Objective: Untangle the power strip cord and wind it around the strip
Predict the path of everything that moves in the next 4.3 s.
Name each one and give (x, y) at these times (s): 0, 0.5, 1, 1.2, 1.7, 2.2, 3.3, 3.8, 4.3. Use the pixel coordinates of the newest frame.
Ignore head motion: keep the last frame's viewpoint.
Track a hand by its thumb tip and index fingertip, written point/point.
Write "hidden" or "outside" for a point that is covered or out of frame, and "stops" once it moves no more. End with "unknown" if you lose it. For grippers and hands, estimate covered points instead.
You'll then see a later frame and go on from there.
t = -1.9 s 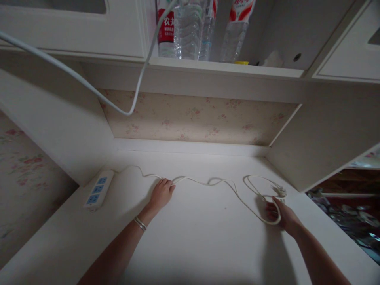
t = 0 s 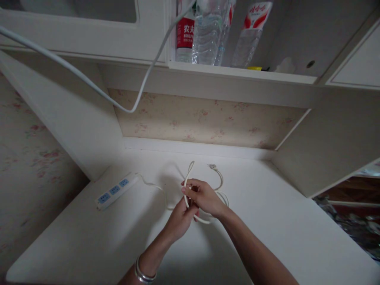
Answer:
left hand: (198, 203)/(199, 207) (177, 204)/(176, 195) (165, 198)/(171, 204) (163, 199)/(161, 193) (172, 207)/(166, 190) (172, 204)/(165, 188) (151, 192)/(148, 199) (124, 174)/(120, 187) (168, 165)/(172, 163)
right hand: (184, 188)/(184, 194) (209, 193)/(207, 194) (190, 201)/(185, 197) (199, 195)/(201, 183) (209, 196)/(208, 198) (212, 177)/(211, 178) (275, 138)/(287, 152) unknown

